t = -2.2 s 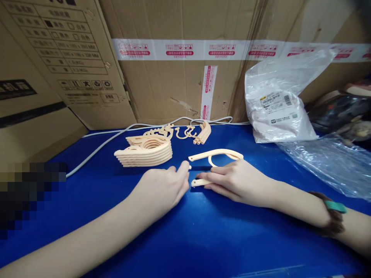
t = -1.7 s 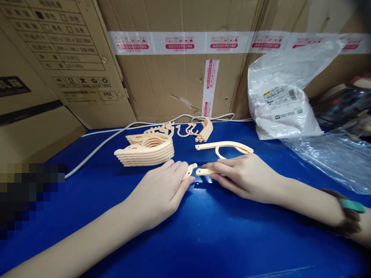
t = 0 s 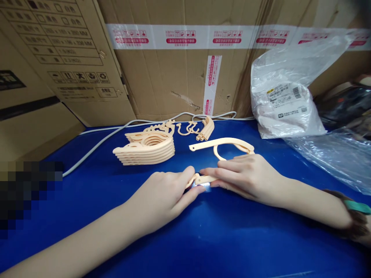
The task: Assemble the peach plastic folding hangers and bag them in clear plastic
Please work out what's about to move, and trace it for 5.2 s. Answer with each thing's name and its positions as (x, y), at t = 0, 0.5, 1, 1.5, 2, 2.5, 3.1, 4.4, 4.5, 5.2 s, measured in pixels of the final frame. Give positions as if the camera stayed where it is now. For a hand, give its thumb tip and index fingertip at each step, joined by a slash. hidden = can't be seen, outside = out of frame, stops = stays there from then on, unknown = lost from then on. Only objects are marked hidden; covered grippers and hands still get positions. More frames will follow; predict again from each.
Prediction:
peach folding hanger body with hook: (224, 153) (222, 157) (220, 160) (221, 159) (221, 159) (221, 158) (217, 161) (214, 163) (214, 164) (217, 167)
peach hanger extension arm: (191, 181) (192, 184) (193, 184) (189, 187) (189, 189) (188, 190) (188, 194) (184, 184) (184, 185) (187, 196)
left hand: (200, 186)/(187, 193) (196, 180)/(182, 187) (194, 185)/(183, 188) (195, 185)/(184, 192) (194, 185)/(183, 192) (193, 186)/(183, 194) (195, 195)/(183, 201) (188, 182)/(181, 189) (188, 182)/(181, 189) (184, 201)/(185, 204)
right hand: (214, 183)/(202, 172) (212, 185)/(201, 176) (212, 186)/(200, 179) (212, 186)/(201, 179) (212, 187)/(202, 180) (212, 187)/(202, 180) (213, 190)/(206, 183) (223, 154)/(219, 158) (221, 156)/(217, 159) (220, 159)/(213, 158)

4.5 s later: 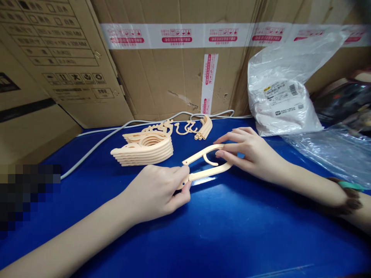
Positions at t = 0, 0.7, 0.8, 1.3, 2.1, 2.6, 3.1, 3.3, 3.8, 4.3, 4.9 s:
peach folding hanger body with hook: (212, 162) (215, 166) (214, 164) (215, 160) (217, 159) (215, 159) (210, 164) (207, 174) (196, 190) (184, 183) (184, 184)
peach hanger extension arm: (182, 184) (186, 195) (185, 195) (196, 164) (201, 171) (195, 175) (192, 169) (192, 163) (197, 172) (192, 167) (191, 165)
left hand: (186, 181)/(179, 189) (182, 200)/(183, 203) (181, 197)/(186, 201) (183, 178)/(197, 183) (195, 189)/(194, 183) (189, 182)/(195, 180) (187, 173)/(184, 180) (188, 175)/(185, 180) (189, 179)/(189, 174) (179, 169)/(183, 172) (174, 171)/(179, 170)
right hand: (219, 154)/(215, 158) (218, 157)/(212, 156) (219, 157)/(211, 155) (219, 157)/(212, 153) (218, 156)/(215, 152) (217, 158)/(213, 150) (215, 170)/(218, 168) (210, 180)/(221, 182) (209, 211)/(206, 202) (210, 181)/(210, 177) (187, 128)/(189, 127)

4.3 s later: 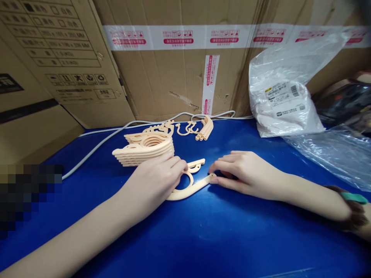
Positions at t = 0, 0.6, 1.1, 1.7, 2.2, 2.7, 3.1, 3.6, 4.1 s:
peach folding hanger body with hook: (185, 184) (185, 184) (184, 185) (184, 185) (184, 185) (188, 184) (190, 185) (190, 179) (191, 178)
peach hanger extension arm: hidden hidden (165, 125) (165, 125) (181, 117) (220, 160) (217, 169) (216, 166) (221, 167)
left hand: (181, 170)/(184, 173) (175, 171)/(180, 170) (174, 172)/(181, 169) (175, 172)/(181, 169) (174, 172)/(180, 170) (189, 174)/(191, 169) (203, 196)/(199, 187) (199, 181)/(196, 184) (199, 179)/(195, 185)
right hand: (211, 181)/(211, 178) (188, 129)/(190, 128) (162, 126)/(170, 121) (163, 122)/(166, 116) (171, 107)/(177, 117) (219, 164)/(225, 169) (215, 168)/(221, 177) (217, 165)/(228, 180) (214, 175)/(223, 183)

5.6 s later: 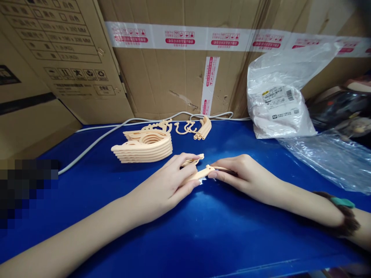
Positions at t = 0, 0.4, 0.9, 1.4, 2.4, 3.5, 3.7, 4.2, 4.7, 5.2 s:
peach folding hanger body with hook: (190, 175) (190, 175) (193, 175) (192, 175) (193, 178) (190, 187) (189, 185) (186, 182) (186, 182) (186, 187)
peach hanger extension arm: (219, 168) (220, 169) (219, 174) (220, 174) (224, 180) (235, 197) (232, 188) (215, 164) (211, 165) (199, 196)
left hand: (198, 181)/(204, 175) (197, 181)/(204, 173) (197, 182)/(204, 180) (197, 184)/(200, 188) (199, 187)/(197, 194) (206, 218)/(199, 187) (207, 214)/(197, 185) (206, 208)/(195, 183) (204, 199)/(196, 181) (211, 224)/(199, 178)
right hand: (210, 174)/(209, 179) (211, 175)/(210, 180) (214, 176)/(212, 173) (215, 177)/(219, 178) (214, 181)/(227, 186) (219, 216)/(239, 202) (216, 218)/(232, 198) (215, 200)/(215, 176) (212, 192)/(215, 178) (210, 225)/(212, 211)

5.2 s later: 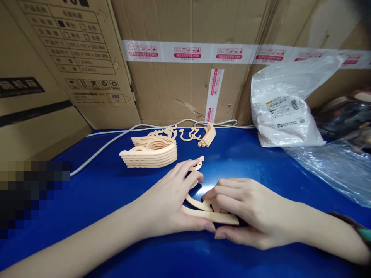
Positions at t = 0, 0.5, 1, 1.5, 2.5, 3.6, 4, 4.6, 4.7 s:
peach folding hanger body with hook: (191, 195) (191, 196) (193, 192) (194, 192) (209, 195) (209, 199) (208, 198) (156, 137) (153, 139)
peach hanger extension arm: (197, 166) (196, 167) (200, 171) (204, 176) (200, 177) (197, 186) (196, 186) (142, 133) (140, 135)
peach hanger extension arm: (204, 205) (206, 208) (208, 201) (207, 196) (217, 193) (199, 204) (198, 203) (144, 141) (142, 144)
left hand: (217, 235)/(204, 186) (212, 234)/(205, 188) (211, 221)/(212, 188) (210, 216)/(214, 174) (193, 188)/(208, 175) (211, 236)/(206, 171) (206, 225)/(206, 178) (156, 146)/(154, 120) (154, 145)/(152, 122)
right hand: (216, 236)/(218, 222) (216, 235)/(211, 228) (219, 208)/(212, 204) (217, 203)/(216, 201) (219, 184)/(221, 182) (227, 213)/(209, 187) (227, 180)/(218, 172) (221, 185)/(212, 173) (221, 185)/(212, 173)

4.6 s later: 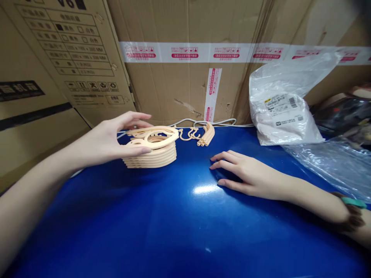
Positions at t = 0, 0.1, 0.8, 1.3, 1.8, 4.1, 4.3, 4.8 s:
right hand: (220, 183)/(211, 171) (220, 184)/(211, 172) (220, 183)/(211, 172) (219, 183)/(211, 172) (219, 183)/(211, 172) (220, 183)/(210, 172) (219, 183)/(210, 171) (209, 163)/(204, 158)

